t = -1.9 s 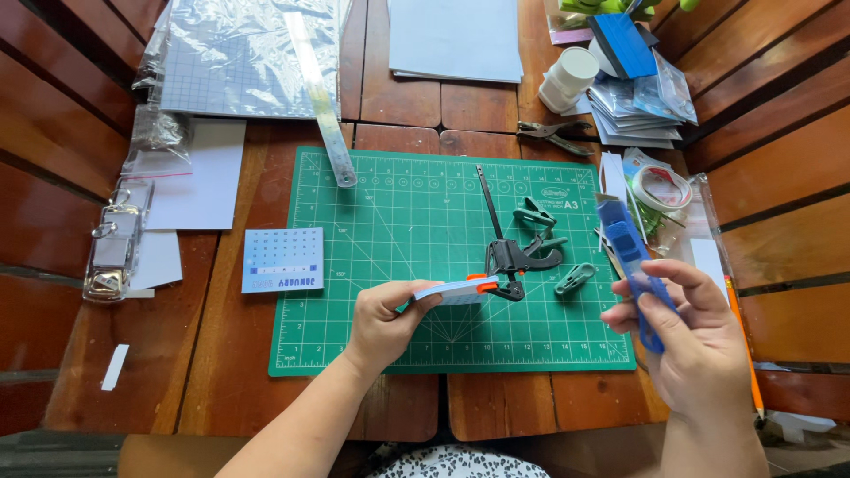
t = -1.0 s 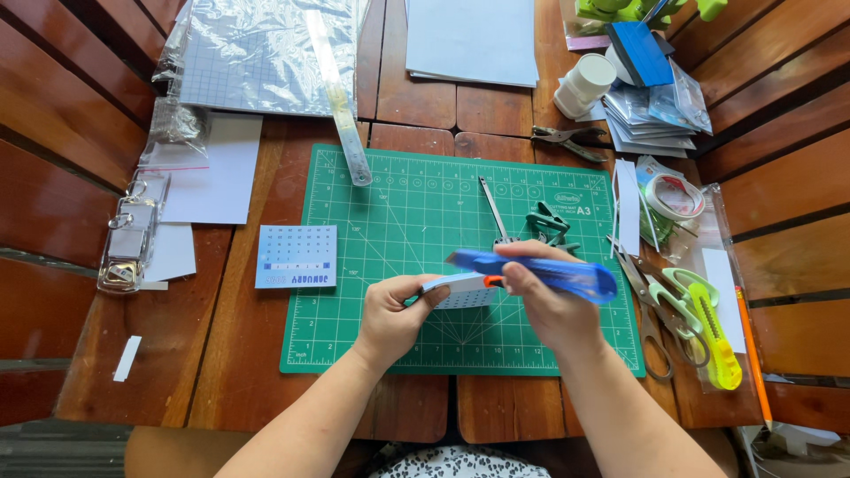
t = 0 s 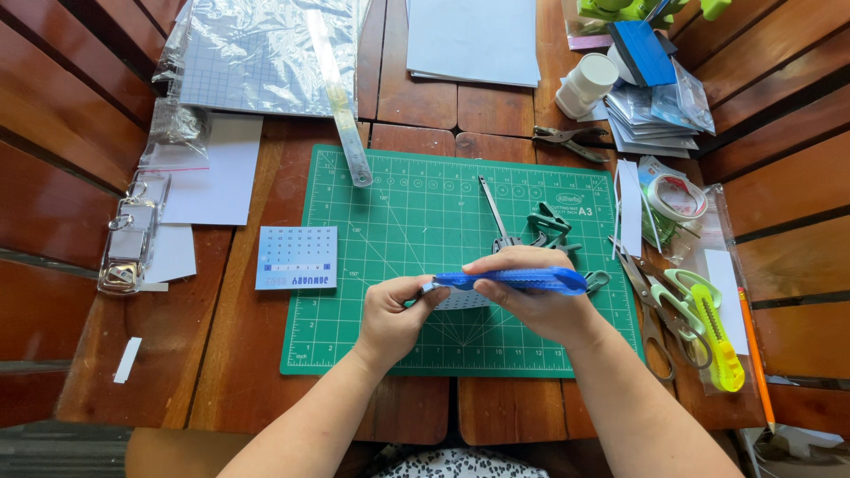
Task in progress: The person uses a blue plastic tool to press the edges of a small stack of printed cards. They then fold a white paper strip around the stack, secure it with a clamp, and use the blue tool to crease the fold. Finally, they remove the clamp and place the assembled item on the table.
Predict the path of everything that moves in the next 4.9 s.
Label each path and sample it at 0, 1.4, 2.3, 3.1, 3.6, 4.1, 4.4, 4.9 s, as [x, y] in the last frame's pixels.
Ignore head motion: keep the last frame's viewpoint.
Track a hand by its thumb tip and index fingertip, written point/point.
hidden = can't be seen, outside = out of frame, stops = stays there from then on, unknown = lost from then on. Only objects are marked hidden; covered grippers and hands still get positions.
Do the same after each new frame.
blue utility knife: [510, 280] [558, 273] [574, 274] [580, 272] [581, 272] [571, 276] [565, 277] [578, 273]
right hand: [473, 280]/[466, 274] [518, 270]/[515, 263] [535, 272]/[534, 261] [542, 273]/[540, 262] [539, 268]/[537, 257] [533, 275]/[531, 264] [528, 273]/[527, 260] [537, 273]/[534, 258]

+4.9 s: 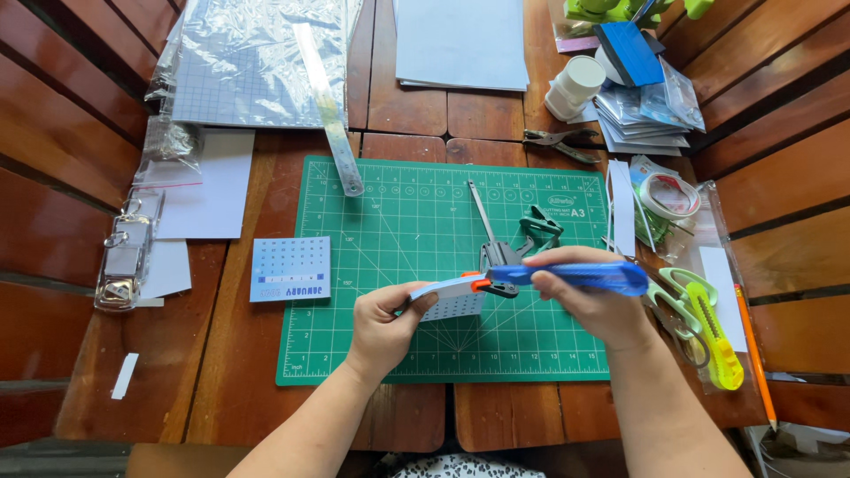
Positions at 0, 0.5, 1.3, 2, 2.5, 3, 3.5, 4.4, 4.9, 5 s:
blue utility knife: [567, 275] [626, 259] [577, 270] [565, 268] [544, 266] [526, 264] [521, 253] [496, 254] stops
stack of printed calendar cards: [448, 295] [457, 316] [459, 317] [458, 316] stops
black and orange bar clamp: [499, 256] [522, 296] [521, 294] [517, 294] [519, 306] stops
left hand: [434, 295]/[439, 290] [449, 315]/[452, 310] [449, 316]/[453, 310] [450, 314]/[455, 308] [449, 315]/[454, 309] [446, 312]/[451, 306] [447, 310]/[452, 304] stops
right hand: [527, 276]/[524, 262] [628, 252]/[606, 252] [545, 288]/[541, 282] [531, 289]/[529, 282] [512, 287]/[511, 281] [494, 289]/[493, 277] [485, 276]/[487, 269] [459, 281]/[463, 270] [449, 284]/[454, 274] [451, 283]/[455, 271]

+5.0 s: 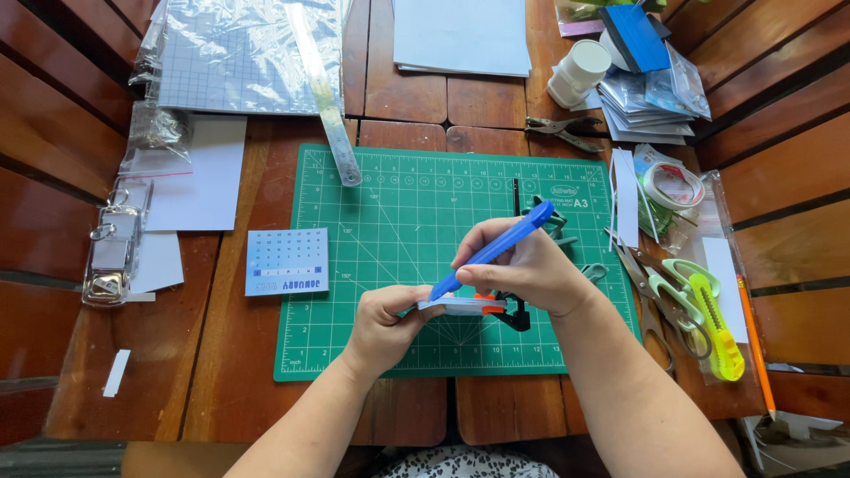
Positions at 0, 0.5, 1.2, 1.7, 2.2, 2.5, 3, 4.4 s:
blue utility knife: [493, 250] [509, 250] [529, 252] [535, 256] [555, 254] [560, 255] [576, 204] [577, 193]
stack of printed calendar cards: [457, 305] [455, 306] [455, 306] [455, 307] [455, 306] [455, 306] [450, 298] [406, 299]
black and orange bar clamp: [515, 303] [515, 301] [515, 299] [518, 304] [517, 300] [517, 295] [510, 270] [473, 368]
left hand: [442, 300]/[447, 299] [444, 302]/[449, 297] [444, 302]/[450, 297] [443, 303]/[449, 296] [444, 304]/[449, 298] [444, 305]/[447, 299] [436, 297]/[439, 293] [430, 292]/[422, 269]
right hand: [452, 277]/[457, 265] [471, 276]/[475, 265] [488, 280]/[490, 268] [494, 282]/[496, 272] [512, 280]/[510, 270] [519, 279]/[518, 272] [549, 195]/[566, 195] [446, 301]/[454, 315]

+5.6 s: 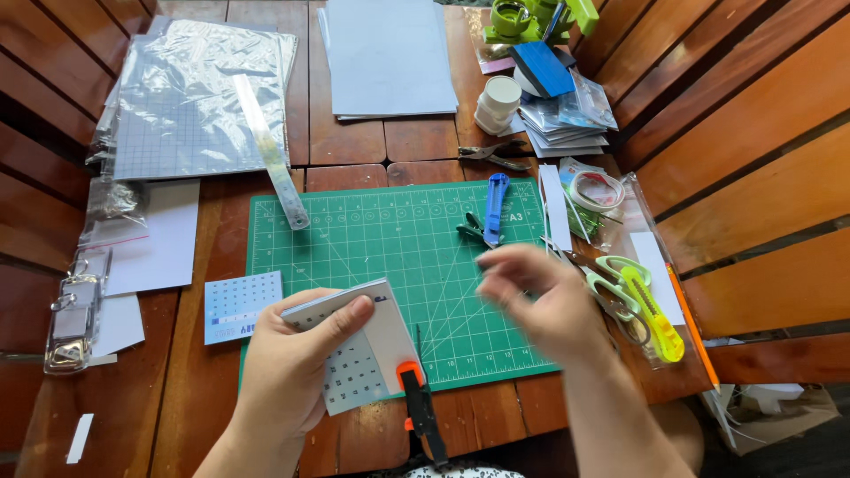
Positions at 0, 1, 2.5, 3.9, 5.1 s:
stack of printed calendar cards: [356, 345] [384, 336] [381, 337] [381, 337] [334, 315]
black and orange bar clamp: [421, 410] [427, 404] [421, 401] [422, 402] [402, 337]
green plastic clip: [502, 281] [445, 229] [409, 262] [402, 256] [298, 261]
left hand: [364, 303]/[358, 315] [407, 298]/[403, 309] [404, 300]/[401, 307] [401, 300]/[401, 305] [313, 287]/[313, 283]
right hand: [482, 289]/[479, 265] [433, 233]/[429, 189] [383, 261]/[390, 237] [396, 264]/[373, 196] [485, 118]/[537, 81]

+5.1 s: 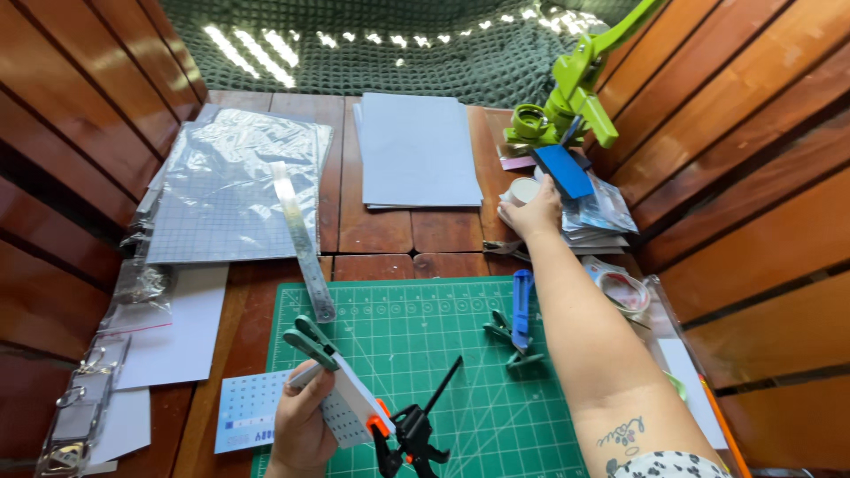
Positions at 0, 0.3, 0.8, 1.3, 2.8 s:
stack of printed calendar cards: [343, 401] [353, 399] [382, 428] hidden [411, 387]
black and orange bar clamp: [413, 432] [420, 427] [444, 460] [333, 359] [354, 386]
green plastic clip: [312, 343] [320, 346] [357, 386] [487, 371] [462, 399]
white plastic bottle: [521, 199] [520, 202] [547, 337] [635, 461] [507, 459]
left hand: [325, 373]/[325, 366] [336, 376]/[344, 376] [369, 414]/[372, 404] [429, 351]/[424, 371] [524, 467]/[497, 416]
right hand: [500, 204]/[549, 175] [508, 202]/[541, 182] [551, 360]/[573, 303] outside/[670, 426] [487, 474]/[507, 417]

